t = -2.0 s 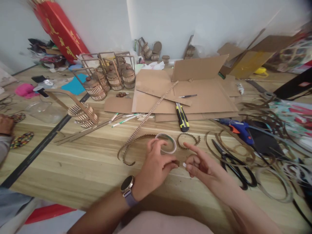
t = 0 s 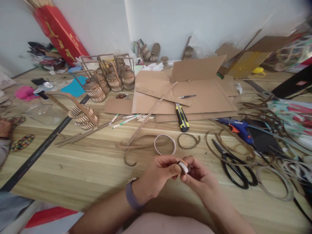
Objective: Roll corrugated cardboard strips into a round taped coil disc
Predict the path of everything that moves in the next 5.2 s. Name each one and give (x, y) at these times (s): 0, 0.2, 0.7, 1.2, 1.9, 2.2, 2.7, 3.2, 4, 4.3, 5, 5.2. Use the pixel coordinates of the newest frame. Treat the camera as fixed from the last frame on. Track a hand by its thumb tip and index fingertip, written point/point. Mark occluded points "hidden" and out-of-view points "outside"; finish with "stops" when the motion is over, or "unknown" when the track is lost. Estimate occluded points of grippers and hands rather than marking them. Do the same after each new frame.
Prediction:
small coiled cardboard disc: (181, 168) (182, 169) (184, 171) (180, 165) (179, 164) (179, 164) (179, 163) (178, 162) (182, 168) (187, 177) (188, 177) (187, 174)
short piece of white tape: (184, 167) (184, 167) (186, 170) (181, 163) (181, 162) (180, 162) (181, 162) (181, 161) (186, 166) hidden hidden hidden
left hand: (185, 167)/(185, 173) (186, 168)/(184, 174) (186, 168)/(184, 174) (184, 163)/(181, 167) (184, 162)/(179, 168) (184, 161)/(179, 168) (184, 161)/(179, 167) (183, 159)/(178, 165) (188, 166)/(179, 172) (193, 178)/(188, 182) (191, 178)/(189, 180) (189, 175)/(188, 177)
right hand: (181, 174)/(184, 172) (191, 172)/(188, 173) (192, 170)/(184, 168) (189, 170)/(184, 168) (187, 169)/(181, 166) (187, 168)/(182, 167) (188, 166)/(183, 168) (187, 167)/(184, 169) (192, 165)/(192, 172) (216, 158)/(216, 161) unknown

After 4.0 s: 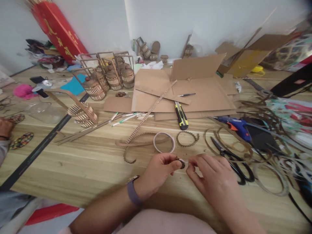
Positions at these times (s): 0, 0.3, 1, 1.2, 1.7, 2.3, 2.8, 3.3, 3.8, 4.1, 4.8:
small coiled cardboard disc: (181, 164) (186, 173) (186, 173) (186, 170) (186, 170) (189, 172) (189, 176) (186, 174) (169, 154) (169, 154) (172, 157)
long corrugated cardboard strip: (144, 144) (144, 144) (144, 144) (144, 144) (144, 144) (144, 144) (144, 144) (144, 144) (152, 144) (178, 145) (197, 146)
short piece of white tape: (184, 162) hidden hidden hidden (271, 185) stops
left hand: (186, 162)/(178, 168) (191, 174)/(186, 178) (190, 174)/(187, 176) (188, 172)/(186, 174) (189, 172)/(185, 172) (185, 174)/(186, 169) (185, 177)/(189, 172) (190, 177)/(191, 173) (169, 155)/(170, 156) (170, 155)/(171, 157) (177, 156)/(176, 158)
right hand: (190, 161)/(191, 168) (214, 154)/(214, 158) unknown

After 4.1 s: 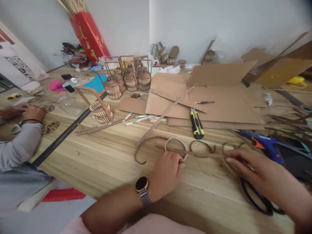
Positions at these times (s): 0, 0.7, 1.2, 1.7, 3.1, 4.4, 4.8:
small coiled cardboard disc: (181, 162) (185, 166) (190, 170) (184, 159) (187, 164) (187, 164) (189, 166)
long corrugated cardboard strip: (194, 154) (219, 160) (248, 167) (252, 170) (243, 183) (213, 178) (215, 172)
left hand: (181, 163)/(182, 165) (190, 165)/(188, 167) (196, 169)/(193, 171) (189, 159)/(188, 159) (194, 167)/(190, 161) (185, 165)/(188, 160) (189, 169)/(192, 163)

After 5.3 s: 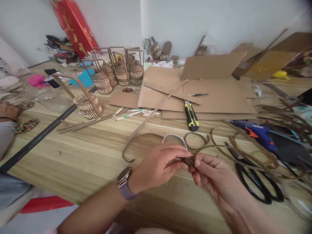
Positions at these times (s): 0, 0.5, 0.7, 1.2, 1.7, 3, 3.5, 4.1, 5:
small coiled cardboard disc: (189, 161) (190, 158) (185, 160) (182, 168) (184, 163) (179, 169) (185, 165) (183, 166) (182, 171)
long corrugated cardboard strip: (219, 146) (228, 155) (226, 165) (220, 158) (228, 155) (223, 186) (231, 161) (232, 170) (231, 163)
left hand: (188, 164)/(193, 157) (191, 165)/(191, 146) (190, 166)/(188, 151) (185, 174)/(187, 166) (186, 169)/(187, 151) (175, 169)/(180, 167) (187, 169)/(188, 158) (178, 166)/(184, 165) (185, 173)/(188, 161)
right hand: (192, 160)/(192, 166) (194, 159)/(197, 170) (190, 162)/(194, 171) (184, 167)/(188, 176) (185, 162)/(186, 175) (183, 176)/(176, 171) (186, 168)/(184, 174) (186, 170)/(182, 172) (181, 172)/(186, 180)

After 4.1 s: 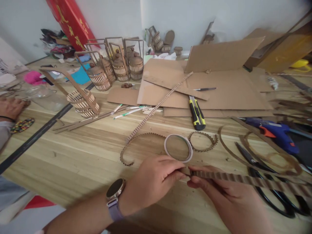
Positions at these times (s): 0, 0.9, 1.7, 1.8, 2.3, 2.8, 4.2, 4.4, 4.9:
white double-sided tape roll: (178, 148) (178, 148) (178, 149) (182, 147) (188, 149) (190, 157) (180, 155) stops
long corrugated cardboard strip: (249, 180) (249, 173) (204, 223) (204, 222) (212, 212) (214, 225) (209, 224) (208, 222) (208, 219)
left hand: (182, 173)/(189, 171) (191, 182)/(194, 167) (196, 192)/(198, 182) (199, 192)/(197, 183) (191, 177)/(187, 172) (188, 185)/(186, 179) (180, 182)/(182, 175) (180, 181)/(182, 174) (179, 178)/(181, 174)
right hand: (192, 176)/(186, 177) (185, 179)/(190, 187) (193, 167)/(183, 158) (197, 166)/(187, 156) (203, 166)/(193, 160) (213, 153)/(213, 134) (213, 157)/(209, 156) (213, 157)/(208, 157) (216, 157)/(210, 154)

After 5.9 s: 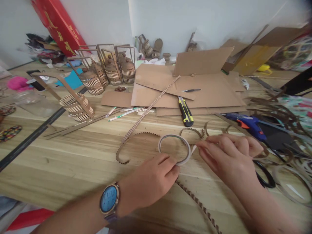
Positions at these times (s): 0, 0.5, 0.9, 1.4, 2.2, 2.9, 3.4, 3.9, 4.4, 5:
white double-sided tape roll: (175, 150) (171, 143) (170, 148) stops
long corrugated cardboard strip: (201, 205) (201, 199) (209, 193) (215, 194) (225, 194) (207, 203) (208, 203) (206, 205) (210, 202) (200, 203)
short piece of white tape: (194, 149) (191, 154) (188, 160) (188, 166) (183, 168) (181, 167) (181, 166) (181, 168) (182, 167) (183, 166)
left hand: (174, 174)/(176, 170) (170, 169)/(175, 165) (175, 168)/(177, 160) (181, 175)/(180, 162) (183, 180)/(179, 170) (176, 173)/(175, 182) (176, 175)/(174, 186) (170, 170)/(171, 182) (185, 179)/(179, 168) (182, 167)/(172, 157)

